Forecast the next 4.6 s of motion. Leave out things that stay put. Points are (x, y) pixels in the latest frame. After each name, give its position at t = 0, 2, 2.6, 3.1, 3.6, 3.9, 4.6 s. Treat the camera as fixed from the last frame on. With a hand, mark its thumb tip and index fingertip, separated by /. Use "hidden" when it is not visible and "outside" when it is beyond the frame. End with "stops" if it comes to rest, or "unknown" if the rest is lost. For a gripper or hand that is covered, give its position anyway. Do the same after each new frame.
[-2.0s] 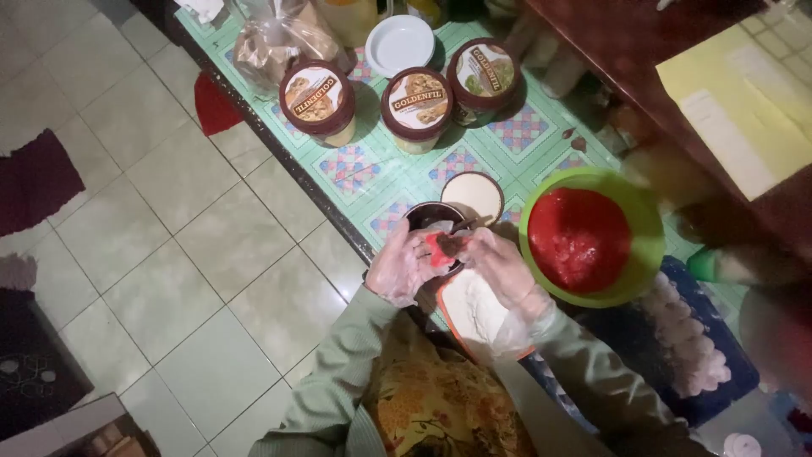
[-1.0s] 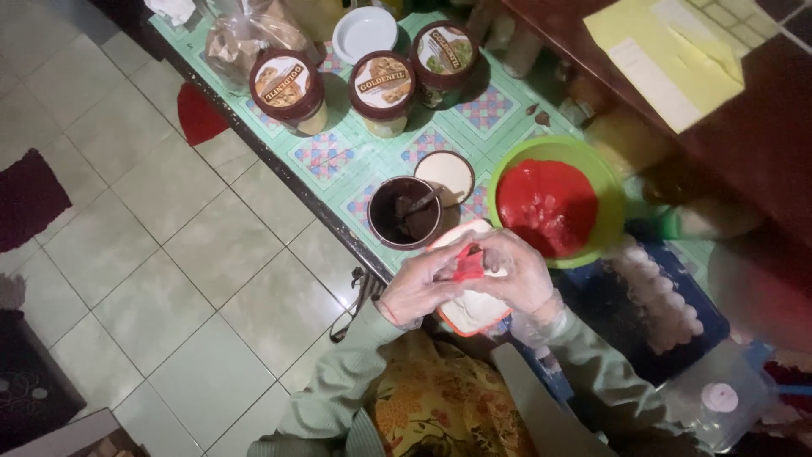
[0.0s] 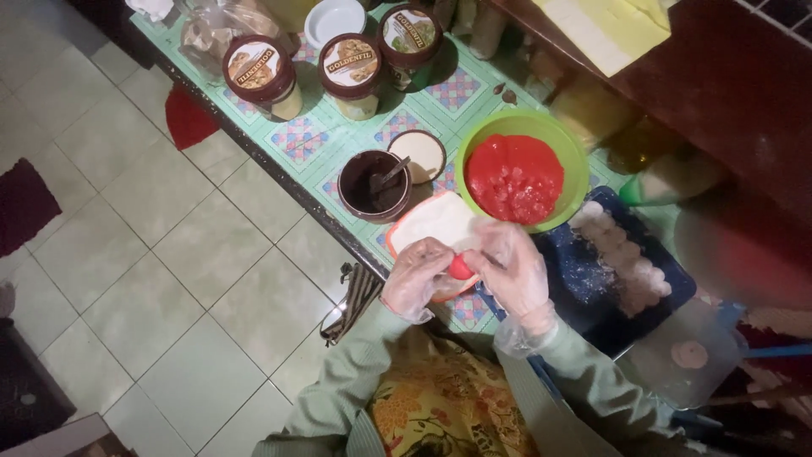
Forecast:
red dough ball with chocolate filling: (461, 267) (455, 238) (426, 243) (458, 262) (457, 248) (441, 243) hidden
left hand: (454, 251)/(450, 255) (376, 258)/(381, 237) (357, 260)/(371, 238) (383, 267)/(378, 240) (355, 266)/(372, 242) (378, 272)/(375, 247) (402, 254)/(398, 237)
right hand: (457, 248)/(476, 222) (457, 249)/(459, 214) (444, 247)/(420, 233) (454, 261)/(461, 268) (453, 250)/(457, 247) (443, 256)/(435, 240) (538, 333)/(549, 335)

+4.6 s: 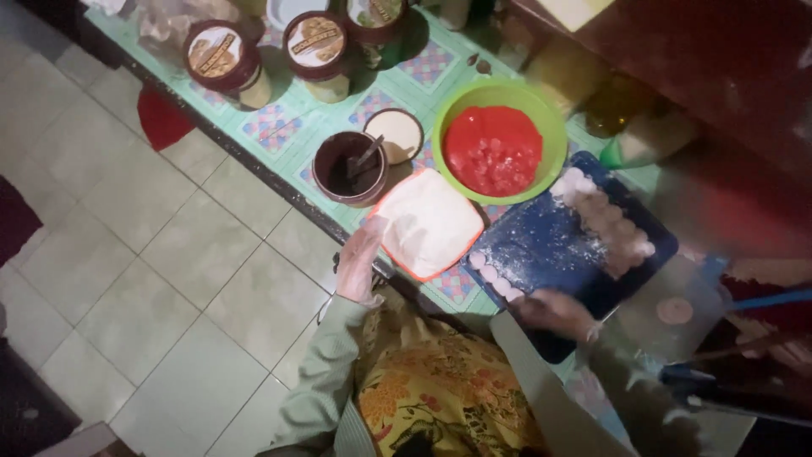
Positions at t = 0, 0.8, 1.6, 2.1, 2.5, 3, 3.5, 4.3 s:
metal spoon: (365, 154) (354, 158) (361, 141) (384, 153) (399, 159) (385, 134) (375, 123) (361, 108)
chocolate spread tub lid: (393, 135) (393, 135) (393, 135) (385, 130) (373, 100) (356, 86) (333, 134) (343, 158)
left hand: (379, 234)/(375, 217) (309, 176)/(306, 174) (351, 117)/(352, 119) (368, 109)/(362, 111) (366, 111)/(359, 100) (352, 104)/(341, 93) (340, 161)/(334, 158) (330, 151)/(307, 134)
right hand: (523, 303)/(536, 304) (360, 163)/(357, 160) (364, 124)/(365, 135) (393, 143)/(396, 154) (408, 153)/(409, 158) (397, 127)/(390, 131) (416, 138)/(414, 140) (340, 129)/(362, 130)

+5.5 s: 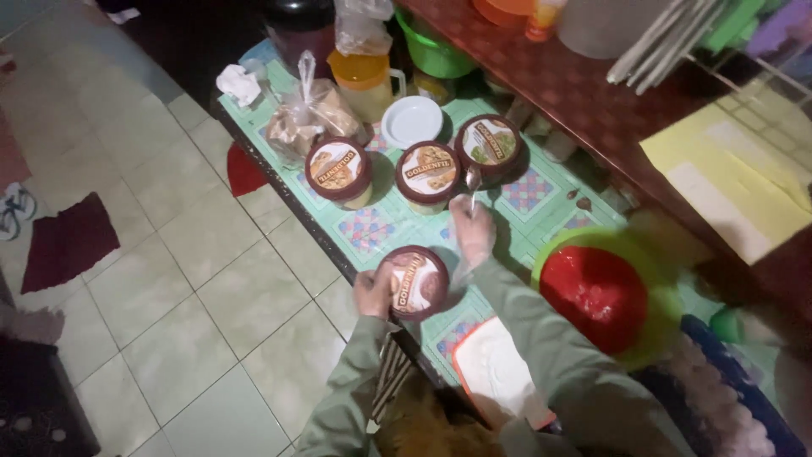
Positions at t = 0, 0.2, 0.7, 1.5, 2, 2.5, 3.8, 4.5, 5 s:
metal spoon: (472, 194) (459, 180) (499, 198) (458, 212) (441, 224) (498, 227) (515, 305) (539, 279) (568, 310)
Goldenfil tub of chocolate spread: (414, 284) (382, 262) (388, 226) (418, 247) (402, 227) (394, 223) stops
chocolate spread tub lid: (412, 282) (378, 257) (387, 218) (420, 238) (401, 218) (395, 224) stops
Goldenfil tub of tan spread: (339, 173) (339, 173) (339, 173) (338, 171) (325, 223) (418, 301) (475, 287) (478, 292) (473, 284)
tan spread tub lid: (335, 168) (335, 168) (335, 168) (336, 167) (322, 220) (415, 299) (477, 285) (480, 292) (415, 209)
Goldenfil tub with brown crunchy picture: (428, 173) (427, 173) (458, 202) (419, 160) stops
left hand: (394, 271)/(386, 280) (362, 259)/(357, 277) (364, 221)/(357, 235) (333, 182)/(336, 197) (321, 245)/(322, 249) (390, 309)/(387, 297) (474, 261)/(465, 258) (468, 272)/(466, 258) (428, 223)/(424, 208)
right hand: (448, 202)/(455, 212) (437, 187)/(452, 188) (476, 209)/(484, 212) (439, 219)/(448, 229) (423, 229)/(434, 239) (487, 244)/(493, 235) (525, 319)/(520, 320) (541, 289)/(535, 291) (566, 297)/(558, 290)

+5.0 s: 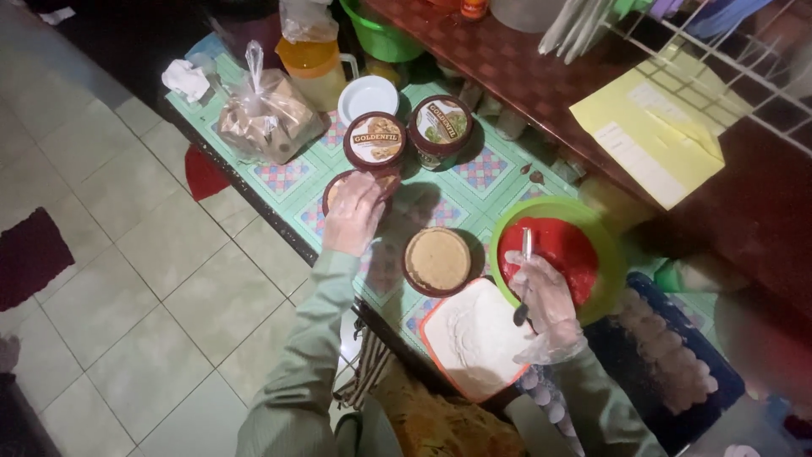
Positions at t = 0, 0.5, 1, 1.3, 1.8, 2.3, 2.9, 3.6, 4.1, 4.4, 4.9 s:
red dough ball with tan filling: hidden hidden hidden hidden hidden hidden (595, 343) (585, 367) (566, 385) (525, 383) (415, 327)
metal spoon: (525, 273) (475, 255) (452, 275) (467, 298) (454, 280) (454, 280) (454, 280) (454, 280) (454, 280) (454, 280) (442, 267)
tan spread tub lid: (373, 188) (368, 204) stops
left hand: (386, 199)/(380, 184) (386, 242)/(386, 218) (384, 240)/(377, 220) (474, 268)/(472, 256) (543, 321)/(538, 318) (543, 323)/(537, 318) (597, 331)/(601, 334) (584, 365)/(572, 347) (554, 393)/(556, 381) (537, 408)/(532, 375) (410, 319)/(409, 323)
right hand: (520, 258)/(513, 253) (482, 258)/(483, 253) (453, 302)/(454, 287) (538, 290)/(539, 276) (542, 275)/(535, 259) (526, 288)/(525, 275) (593, 343)/(606, 327) (593, 399)/(617, 372) (592, 371)/(579, 372) (538, 378)/(542, 370) (445, 280)/(453, 282)

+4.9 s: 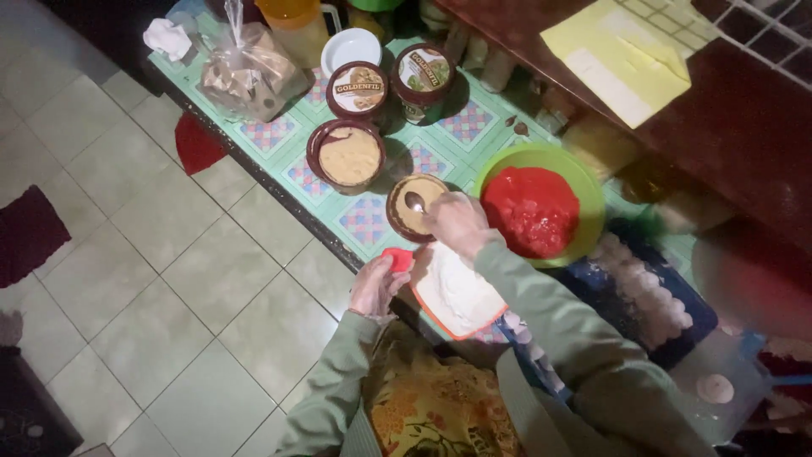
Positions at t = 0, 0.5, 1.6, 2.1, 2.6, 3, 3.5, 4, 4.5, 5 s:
red dough ball with tan filling: (397, 260) (375, 252) (379, 240) (378, 237) (377, 235) (375, 219) (441, 240) (429, 240) (440, 242) (487, 248)
metal spoon: (425, 211) (417, 198) (398, 205) (401, 212) (405, 209) (429, 213) (458, 248) (465, 224) (449, 219) (449, 219)
left hand: (391, 252)/(391, 258) (375, 229)/(380, 247) (389, 213)/(381, 231) (388, 212)/(381, 232) (389, 212)/(381, 232) (372, 207)/(372, 212) (439, 259)/(452, 240) (429, 255)/(432, 235) (426, 232)/(438, 225) (468, 229)/(496, 235)
right hand: (426, 219)/(435, 223) (435, 215)/(442, 215) (404, 204)/(405, 206) (403, 212)/(406, 214) (410, 208)/(413, 214) (437, 218)/(426, 208) (481, 263)/(469, 252) (479, 248)/(473, 236) (457, 235)/(452, 231) (484, 261)/(488, 260)

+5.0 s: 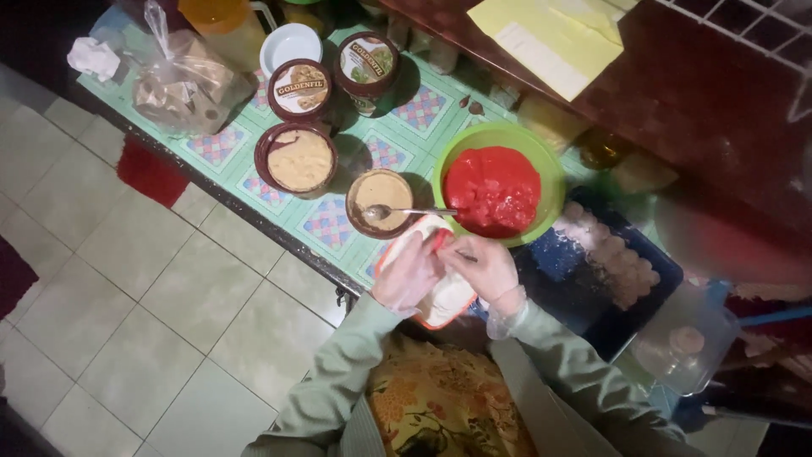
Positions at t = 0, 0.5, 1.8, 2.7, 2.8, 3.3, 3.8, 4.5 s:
red dough ball with tan filling: (441, 241) (476, 276) (482, 302) (457, 295) (451, 286) (443, 269) (440, 289) (440, 271)
left hand: (417, 226)/(448, 227) (474, 304)/(485, 265) (480, 297)/(466, 283) (458, 292)/(452, 275) (441, 286)/(431, 267) (361, 297)/(352, 288) (364, 297)/(355, 288) (372, 297)/(363, 286)
right hand: (441, 254)/(445, 252) (467, 303)/(472, 258) (477, 309)/(481, 292) (456, 292)/(461, 285) (455, 282)/(455, 280) (462, 261)/(451, 254) (447, 292)/(446, 300) (446, 273)/(437, 265)

